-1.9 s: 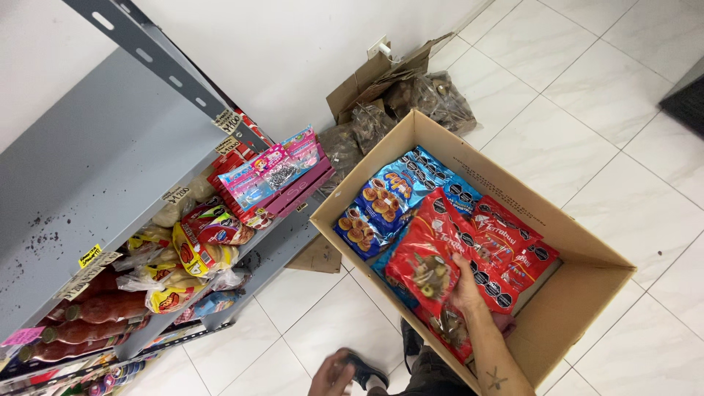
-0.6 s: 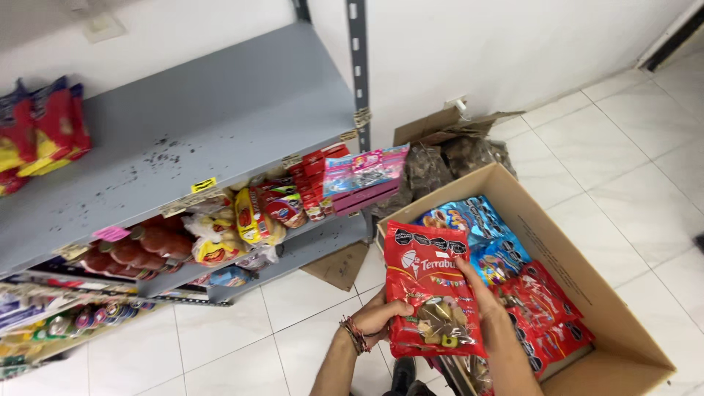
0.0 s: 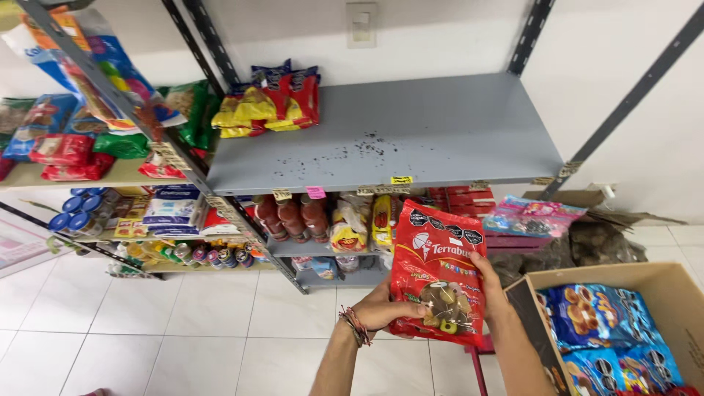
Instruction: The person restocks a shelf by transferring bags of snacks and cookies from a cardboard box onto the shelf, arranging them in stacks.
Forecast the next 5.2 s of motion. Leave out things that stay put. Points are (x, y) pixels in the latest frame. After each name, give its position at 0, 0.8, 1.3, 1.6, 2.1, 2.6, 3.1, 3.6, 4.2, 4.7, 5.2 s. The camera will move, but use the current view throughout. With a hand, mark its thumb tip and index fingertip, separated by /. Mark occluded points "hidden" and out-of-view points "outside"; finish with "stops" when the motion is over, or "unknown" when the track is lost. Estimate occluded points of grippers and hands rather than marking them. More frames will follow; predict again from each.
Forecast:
first stack of red Terrabusi cookie bags: (438, 273) (367, 142) (358, 125) (353, 108) (348, 97) stops
left hand: (428, 311)/(420, 271) (352, 167)/(339, 148) (348, 158)/(328, 135) (339, 146)/(320, 132) (336, 184)/(332, 184) (379, 283)/(380, 277) (456, 359)/(468, 361) outside outside outside outside
right hand: (469, 253)/(455, 256) (366, 108)/(373, 128) (362, 157)/(376, 114) (356, 133)/(372, 98) (356, 140)/(386, 99) (397, 242)/(417, 217) (463, 358)/(448, 350) outside outside outside outside

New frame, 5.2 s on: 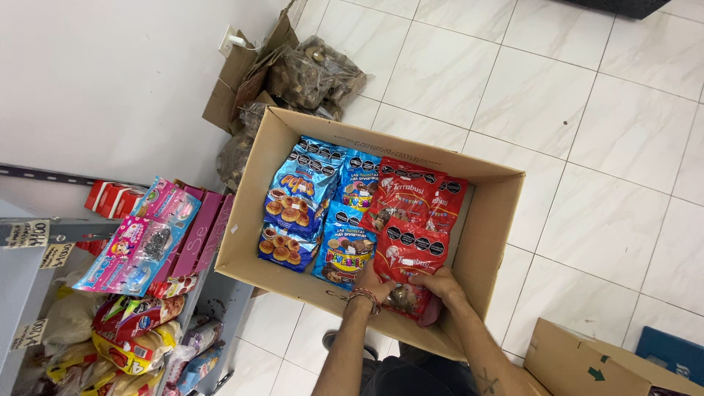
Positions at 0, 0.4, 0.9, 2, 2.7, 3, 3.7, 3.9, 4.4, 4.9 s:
second stack of red Terrabusi cookie bags: (409, 265) (405, 269) (410, 208) (412, 227) (327, 249) (237, 323) outside outside outside outside
left hand: (398, 283)/(378, 261) (403, 284)/(380, 272) (396, 222)/(378, 204) (407, 197)/(397, 215) (305, 277)/(292, 244) (196, 378)/(176, 330) outside outside outside outside
right hand: (399, 279)/(416, 272) (403, 276)/(412, 261) (408, 220)/(419, 209) (414, 216)/(418, 230) (333, 239)/(341, 242) (235, 314)/(246, 302) outside outside outside outside

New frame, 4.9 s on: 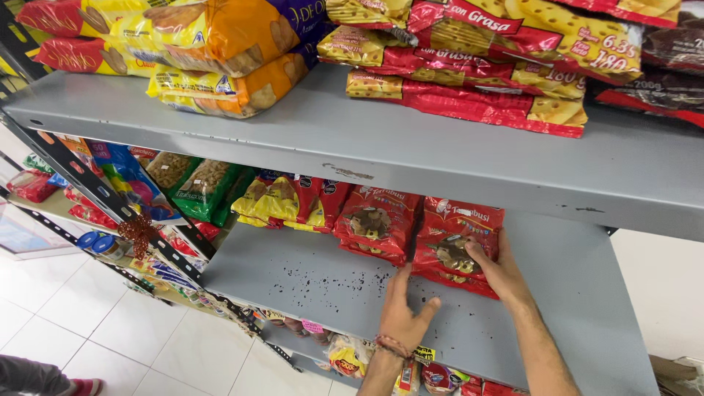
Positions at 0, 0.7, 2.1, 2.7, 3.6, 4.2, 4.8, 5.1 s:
second stack of red Terrabusi cookie bags: (458, 244) (456, 223) stops
left hand: (439, 299)/(409, 263) (419, 336)/(419, 318) outside outside outside outside outside outside
right hand: (468, 241)/(484, 223) (456, 318)/(474, 305) outside outside outside outside outside outside

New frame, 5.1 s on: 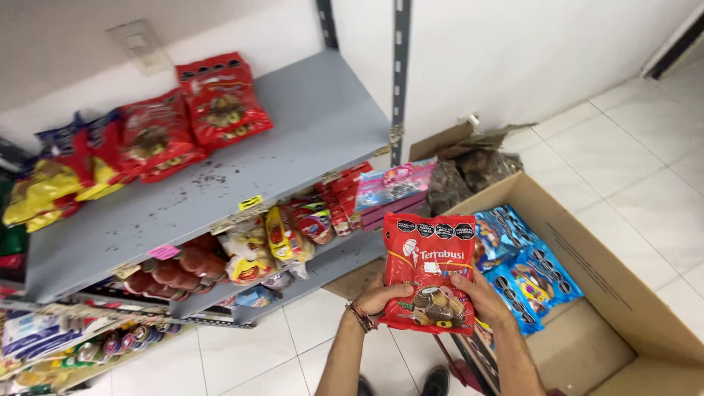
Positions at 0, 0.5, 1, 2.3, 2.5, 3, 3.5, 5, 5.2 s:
first stack of red Terrabusi cookie bags: (157, 136) (157, 136) (157, 136) (157, 136) (157, 136) (157, 136) (169, 134) (140, 128) (140, 128)
second stack of red Terrabusi cookie bags: (223, 102) (223, 102) (223, 102) (231, 110) (238, 115) (240, 110) (242, 112) (231, 107) (231, 107)
third stack of red Terrabusi cookie bags: (429, 274) (335, 238) (319, 142) (305, 90) (304, 88) (289, 77) stops
pile of yellow, red and navy 9 de Oro bags: (64, 171) (64, 171) (64, 171) (64, 171) (64, 171) (64, 171) (64, 171) (65, 162) (46, 162)
left hand: (420, 289)/(413, 272) (307, 256)/(311, 227) (290, 152)/(277, 132) (265, 133)/(240, 105) (264, 142)/(238, 107) (269, 147)/(247, 118) (201, 152)/(170, 123) (49, 187)/(29, 180) (66, 193)/(27, 190)
right hand: (447, 280)/(447, 261) (350, 232)/(355, 215) (332, 134)/(343, 137) (311, 111)/(317, 66) (310, 108)/(318, 62) (196, 94)/(211, 91) (202, 118)/(200, 73) (41, 161)/(75, 126) (41, 176)/(79, 141)

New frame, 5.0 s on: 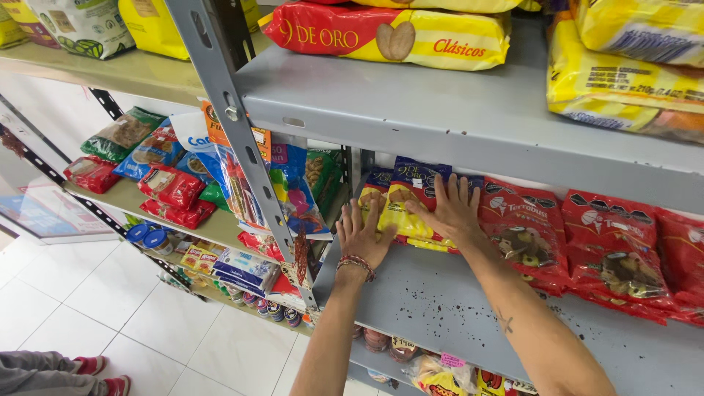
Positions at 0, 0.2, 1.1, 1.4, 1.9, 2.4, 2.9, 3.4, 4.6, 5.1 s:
left hand: (394, 222)/(376, 199) (413, 245)/(379, 212) outside outside outside outside outside outside outside outside
right hand: (406, 197)/(437, 177) (414, 222)/(442, 199) outside outside outside outside outside outside outside outside

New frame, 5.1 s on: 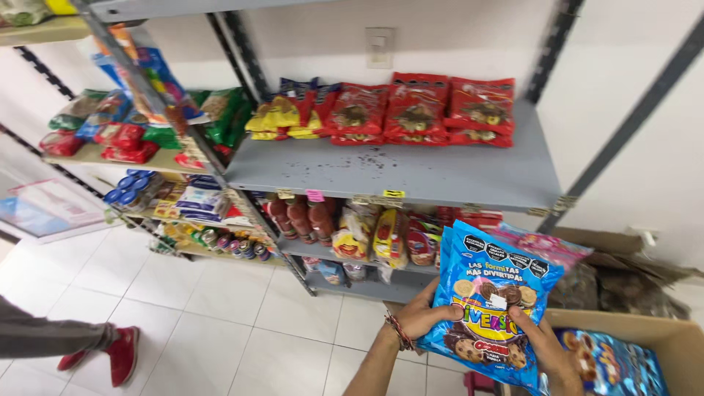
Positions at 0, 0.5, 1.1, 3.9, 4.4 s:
stack of blue Diversión cookie bags: (491, 305) (325, 212) (281, 161) hidden hidden
left hand: (463, 311)/(458, 277) (295, 221)/(297, 204) (271, 183)/(272, 187) unknown
right hand: (511, 309)/(502, 294) (319, 196)/(330, 190) (267, 136)/(268, 121) (595, 361)/outside (600, 357)/(606, 389)

